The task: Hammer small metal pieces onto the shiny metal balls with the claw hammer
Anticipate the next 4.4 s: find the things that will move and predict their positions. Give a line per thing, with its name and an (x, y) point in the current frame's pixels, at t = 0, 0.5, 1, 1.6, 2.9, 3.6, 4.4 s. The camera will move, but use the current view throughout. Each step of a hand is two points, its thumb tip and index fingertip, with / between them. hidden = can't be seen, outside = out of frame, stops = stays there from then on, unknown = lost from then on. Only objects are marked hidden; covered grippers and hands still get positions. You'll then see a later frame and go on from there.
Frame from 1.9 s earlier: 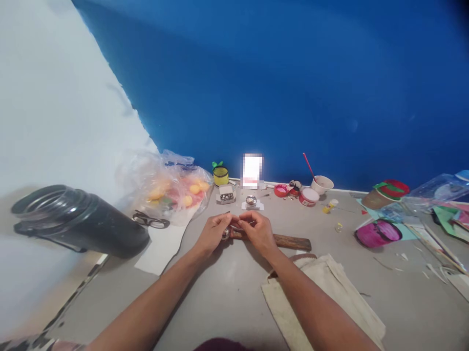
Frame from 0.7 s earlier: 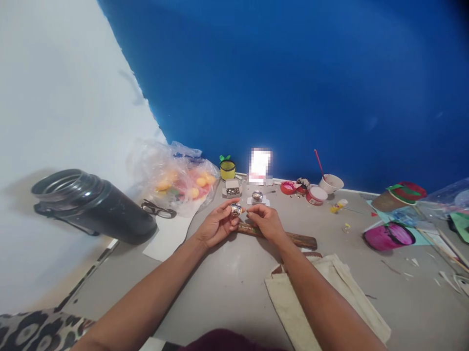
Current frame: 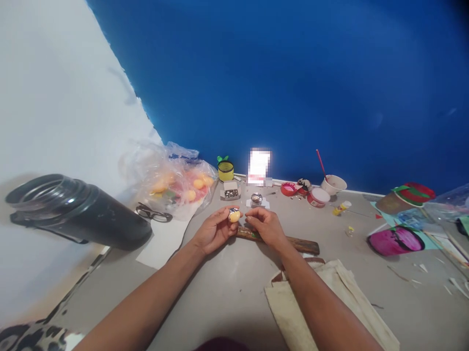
left hand: (231, 210)/(238, 208) (232, 211)/(236, 212) (231, 215)/(238, 207) (235, 215)/(239, 208) (240, 218)/(243, 210) (241, 220)/(243, 208) (242, 222)/(241, 209)

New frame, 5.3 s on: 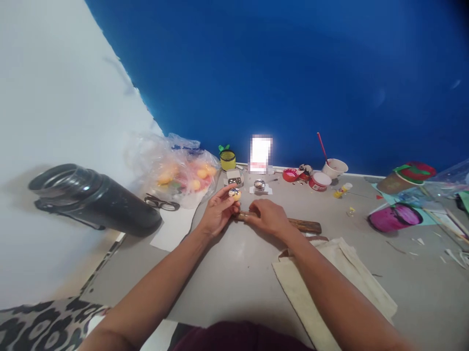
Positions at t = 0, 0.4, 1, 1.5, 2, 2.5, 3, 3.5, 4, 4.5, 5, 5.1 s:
yellow ball covered with shiny metal tacks: (234, 194) (214, 185) (226, 194) (227, 195) (216, 188) (212, 192) hidden hidden hidden (230, 204) (236, 207) (236, 207)
claw hammer with wooden handle: (289, 223) (267, 212) (265, 194) (271, 199) (268, 216) (268, 217) (288, 225) stops
left hand: (238, 199)/(237, 186) (221, 190)/(216, 178) (232, 197)/(232, 192) (233, 199)/(231, 190) (222, 193)/(217, 181) (216, 192)/(214, 187) (228, 177)/(231, 180) (235, 178)/(233, 183) (248, 203)/(242, 210) (238, 210)/(239, 198) (240, 212)/(241, 200) (240, 213)/(241, 200)
right hand: (248, 215)/(252, 212) (250, 212)/(251, 209) (259, 192)/(259, 186) (259, 195)/(258, 187) (250, 212)/(250, 203) (247, 217)/(248, 212) (245, 218)/(247, 213) (245, 218)/(246, 212) (244, 204)/(242, 202) (245, 205)/(246, 207) (244, 209)/(244, 209) (245, 209)/(245, 209)

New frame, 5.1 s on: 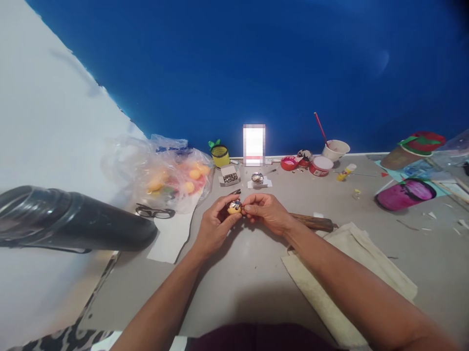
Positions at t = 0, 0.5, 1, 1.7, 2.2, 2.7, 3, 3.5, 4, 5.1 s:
yellow ball covered with shiny metal tacks: (234, 207) (234, 208) (232, 205) (234, 209) (234, 210) (234, 210) (235, 213) (230, 205) (199, 209) (189, 194)
claw hammer with wooden handle: (295, 220) (295, 220) (295, 220) (295, 220) (295, 220) (295, 220) (295, 220) (295, 220) (267, 201) (270, 218)
left hand: (240, 213)/(239, 198) (241, 212)/(236, 201) (238, 209)/(234, 200) (237, 214)/(239, 199) (238, 214)/(239, 202) (238, 214)/(239, 202) (241, 216)/(241, 204) (238, 214)/(233, 198) (205, 216)/(203, 204) (202, 195)/(197, 189)
right hand: (243, 209)/(244, 208) (247, 207)/(247, 205) (249, 205)/(248, 205) (240, 213)/(242, 212) (240, 211)/(243, 211) (240, 213)/(243, 213) (239, 213)/(244, 213) (248, 206)/(249, 204) (250, 199)/(250, 195) (243, 217)/(243, 211)

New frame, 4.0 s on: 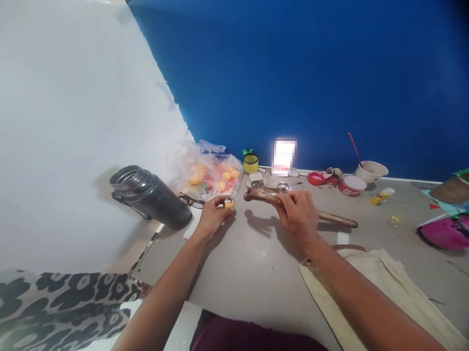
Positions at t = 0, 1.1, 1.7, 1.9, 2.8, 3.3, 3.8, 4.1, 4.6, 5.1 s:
yellow ball covered with shiny metal tacks: (229, 204) (225, 188) hidden hidden hidden (257, 208) (256, 207) (258, 210) stops
claw hammer with wooden handle: (292, 205) (293, 223) (315, 227) stops
small metal tack: hidden hidden hidden hidden (266, 198) (266, 202) (266, 208) (266, 210) hidden hidden
left hand: (234, 210)/(233, 200) (235, 191)/(231, 186) (256, 184)/(255, 187) (255, 182)/(255, 186) unknown
right hand: (275, 202)/(275, 200) (266, 219)/(266, 214) (263, 220)/(264, 215) (262, 220)/(264, 215) (266, 204)/(264, 201) (270, 204)/(271, 207) (269, 210)/(267, 212) stops

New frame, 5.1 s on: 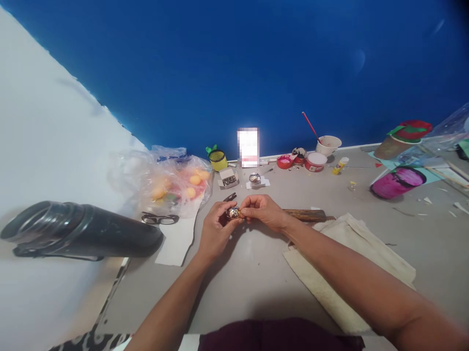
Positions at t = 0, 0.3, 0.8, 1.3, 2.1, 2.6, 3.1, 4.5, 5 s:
yellow ball covered with shiny metal tacks: (234, 213) (235, 213) (236, 213) (234, 214) (218, 206) (205, 217) (210, 219) hidden hidden
claw hammer with wooden handle: (287, 214) (287, 214) (287, 214) (287, 214) (273, 215) (259, 203) (263, 202) (299, 217) (299, 217)
left hand: (239, 217)/(237, 205) (242, 218)/(238, 206) (243, 220)/(239, 207) (242, 219)/(238, 207) (225, 212)/(218, 195) (214, 222)/(211, 211) (218, 223)/(212, 212) (230, 181)/(228, 185) (231, 173)/(228, 178)
right hand: (239, 212)/(242, 213) (241, 213)/(242, 213) (242, 214)/(243, 214) (239, 215)/(242, 214) (245, 219)/(250, 214) (245, 202)/(244, 198) (247, 199)/(246, 196) (243, 233)/(242, 221) (233, 200)/(232, 202)

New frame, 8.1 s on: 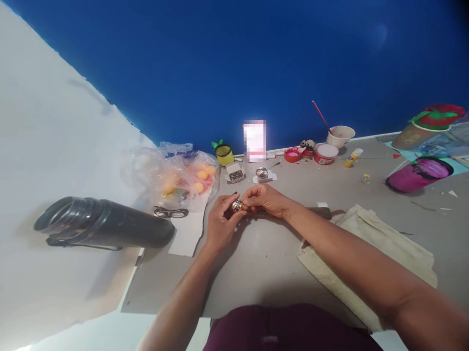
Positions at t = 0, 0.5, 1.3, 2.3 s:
yellow ball covered with shiny metal tacks: (237, 206) (236, 207) (198, 218) (210, 219)
claw hammer with wooden handle: (311, 212) (311, 212) (263, 197) (273, 202)
left hand: (243, 210)/(240, 197) (243, 211)/(240, 199) (204, 222)/(199, 210) (217, 220)/(212, 210)
right hand: (242, 204)/(244, 205) (239, 207)/(243, 206) (244, 198)/(243, 195) (244, 205)/(239, 196)

